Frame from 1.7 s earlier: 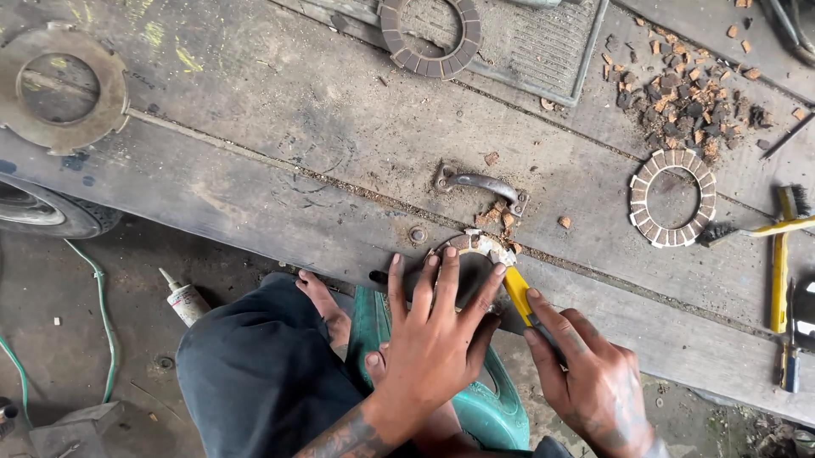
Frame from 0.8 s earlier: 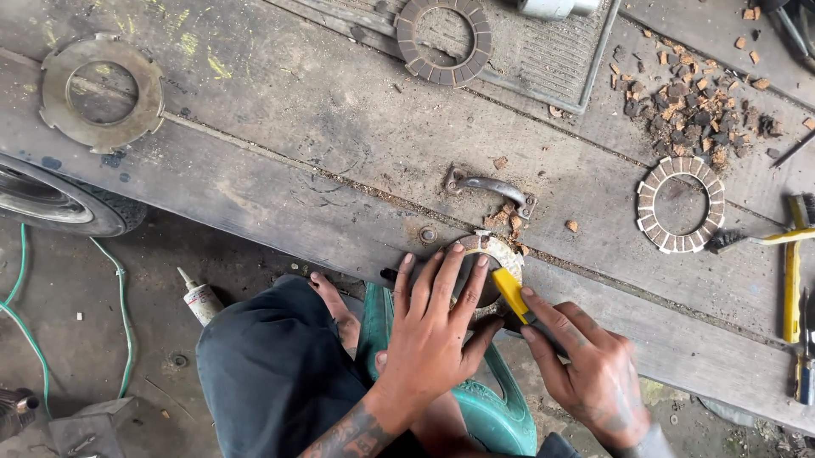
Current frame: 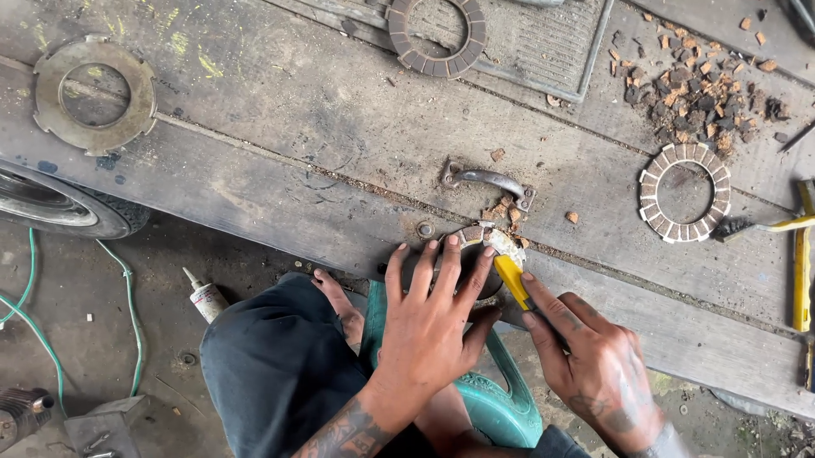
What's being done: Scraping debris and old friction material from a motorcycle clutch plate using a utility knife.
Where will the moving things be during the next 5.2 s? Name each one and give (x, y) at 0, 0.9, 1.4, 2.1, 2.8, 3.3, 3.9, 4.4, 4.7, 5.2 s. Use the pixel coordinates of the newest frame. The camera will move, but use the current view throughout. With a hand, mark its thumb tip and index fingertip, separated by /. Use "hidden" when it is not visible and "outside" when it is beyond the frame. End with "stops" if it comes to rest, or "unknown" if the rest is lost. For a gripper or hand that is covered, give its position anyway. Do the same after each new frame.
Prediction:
yellow utility knife: (523, 298) (520, 293) (524, 298) (517, 289) (521, 289) (524, 288) (519, 281) (518, 278) (514, 277) (523, 282)
left hand: (495, 309)/(490, 249) (501, 310)/(489, 245) (497, 309)/(488, 249) (497, 304)/(486, 240) (508, 306)/(494, 243) (505, 302)/(491, 240) (507, 299)/(490, 230) (500, 296)/(486, 233) (501, 299)/(486, 229) (506, 303)/(496, 236)
right hand: (530, 323)/(530, 274) (522, 316)/(525, 264) (533, 324)/(532, 276) (524, 314)/(523, 263) (520, 312)/(523, 262) (529, 310)/(525, 257) (520, 305)/(522, 253) (525, 302)/(522, 251) (515, 302)/(516, 247) (530, 306)/(529, 252)

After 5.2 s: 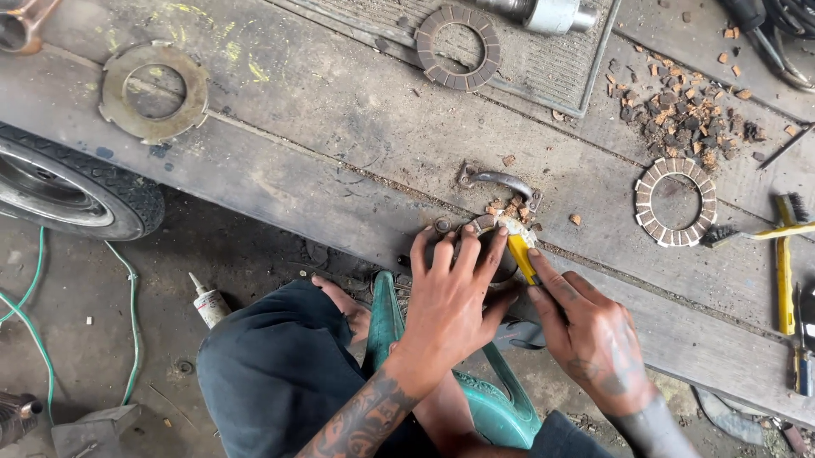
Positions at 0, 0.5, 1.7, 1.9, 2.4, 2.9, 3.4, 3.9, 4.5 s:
yellow utility knife: (528, 274) (528, 267) (531, 267) (535, 269) (551, 269) (565, 277) (746, 295) outside (659, 347)
partly scraped clutch friction plate: (495, 253) (494, 250) (492, 251) (493, 252) (494, 253) (493, 269) (491, 282) (544, 287) (519, 298)
left hand: (513, 293)/(505, 230) (515, 289)/(503, 221) (509, 295)/(505, 223) (510, 297)/(506, 223) (510, 296)/(501, 233) (504, 313)/(496, 262) (459, 309)/(480, 293) (518, 308)/(520, 288) (484, 338)/(502, 312)
right hand: (535, 295)/(534, 247) (531, 289)/(532, 243) (536, 291)/(535, 242) (540, 289)/(539, 243) (556, 293)/(558, 247) (572, 298)/(573, 259) (758, 320)/(755, 278) outside/(423, 405) (671, 373)/(652, 324)

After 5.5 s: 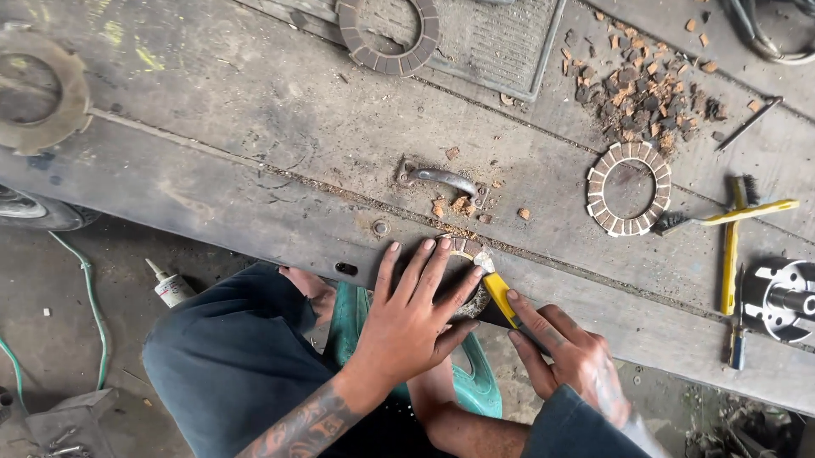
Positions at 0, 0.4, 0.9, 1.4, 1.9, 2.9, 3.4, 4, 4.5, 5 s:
left hand: (479, 321)/(482, 267) (479, 319)/(478, 264) (474, 316)/(478, 263) (475, 314)/(476, 262) (477, 311)/(476, 255) (471, 316)/(478, 265) (468, 319)/(478, 262) (464, 325)/(483, 262) stops
right hand: (516, 337)/(515, 294) (513, 334)/(512, 292) (514, 336)/(508, 294) (508, 334)/(506, 290) (505, 329)/(505, 284) (511, 332)/(509, 293) (508, 332)/(506, 287) (505, 327)/(511, 277) (515, 339)/(515, 296) (516, 333)/(514, 286)

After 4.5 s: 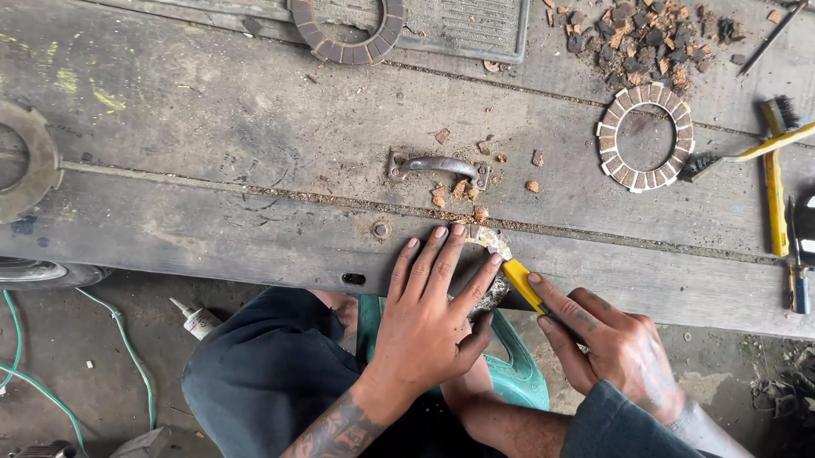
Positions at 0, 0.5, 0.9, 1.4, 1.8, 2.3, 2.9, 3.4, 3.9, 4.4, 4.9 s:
yellow utility knife: (534, 298) (535, 290) (529, 290) (524, 288) (524, 294) (524, 289) (528, 290) (530, 288) (531, 285) (527, 282) (525, 282)
left hand: (489, 312)/(499, 254) (486, 317)/(502, 247) (491, 316)/(498, 248) (489, 309)/(493, 246) (490, 308)/(490, 251) (491, 311)/(491, 246) (489, 309)/(494, 248) (492, 307)/(497, 243) (492, 306)/(499, 241) (490, 311)/(493, 238) (490, 310)/(492, 239)
right hand: (546, 323)/(537, 277) (546, 316)/(535, 266) (538, 319)/(527, 264) (532, 316)/(524, 264) (531, 322)/(521, 270) (532, 318)/(523, 264) (539, 317)/(527, 265) (540, 317)/(531, 263) (539, 313)/(534, 261) (536, 309)/(526, 257) (533, 310)/(525, 255)

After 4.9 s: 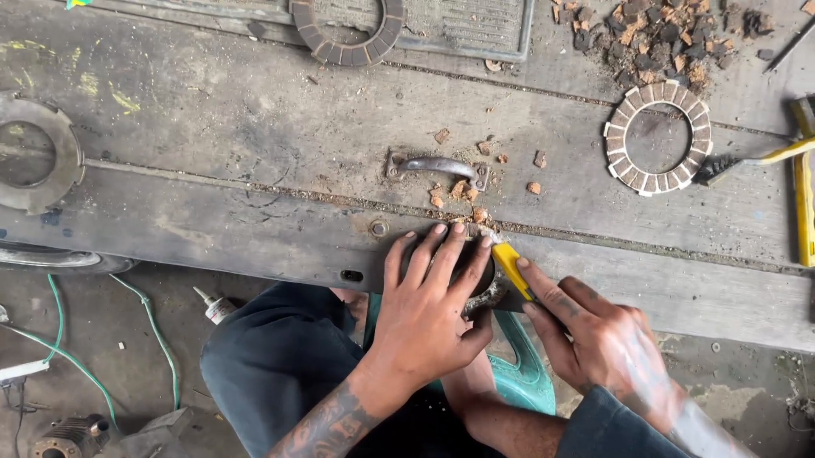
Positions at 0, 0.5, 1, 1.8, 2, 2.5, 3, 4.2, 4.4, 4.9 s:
yellow utility knife: (523, 284) (526, 282) (522, 280) (530, 284) (532, 286) (533, 278) (531, 279) (529, 267) (540, 277) (595, 253)
partly scraped clutch friction plate: (466, 266) (466, 265) (461, 263) (467, 261) (469, 261) (468, 252) (468, 251) (468, 247) (471, 249) (476, 252)
left hand: (486, 310)/(489, 239) (489, 311)/(492, 238) (489, 310)/(489, 237) (492, 302)/(497, 238) (489, 303)/(499, 239) (490, 297)/(501, 231) (489, 298)/(500, 235) (487, 293)/(494, 224) (481, 301)/(501, 231) (516, 290)/(523, 231)
right hand: (531, 312)/(524, 256) (533, 311)/(527, 257) (530, 312)/(526, 257) (538, 311)/(535, 260) (539, 314)/(534, 261) (539, 307)/(538, 254) (536, 308)/(531, 259) (530, 294)/(527, 247) (547, 304)/(549, 256) (605, 277)/(600, 232)

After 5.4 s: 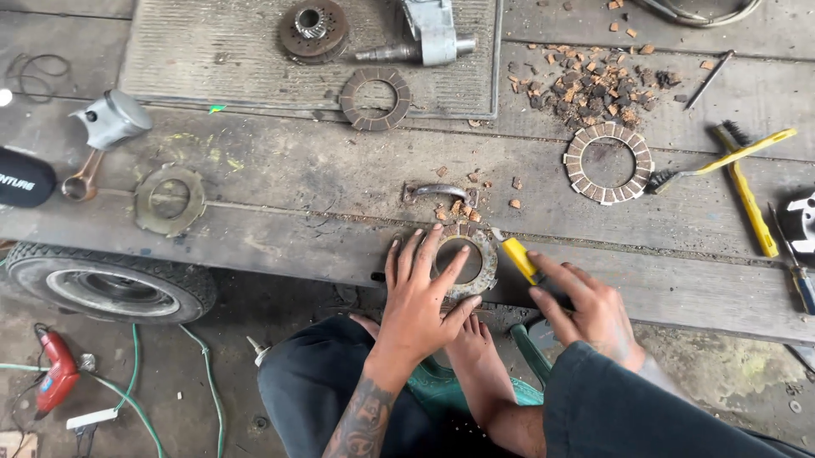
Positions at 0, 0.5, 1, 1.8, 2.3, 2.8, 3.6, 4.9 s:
yellow utility knife: (528, 271) (497, 276) (494, 270) (505, 279) (502, 274) (501, 275) (498, 271) (505, 283)
left hand: (479, 299)/(467, 250) (477, 295)/(472, 247) (475, 289)/(466, 237) (477, 285)/(473, 242) (477, 284)/(473, 240) (475, 280)/(471, 241) (475, 286)/(466, 239) (470, 287)/(468, 242)
right hand: (526, 295)/(529, 256) (508, 298)/(493, 265) (499, 296)/(492, 253) (513, 304)/(503, 260) (510, 299)/(500, 256) (510, 301)/(498, 259) (502, 294)/(494, 252) (511, 310)/(501, 266)

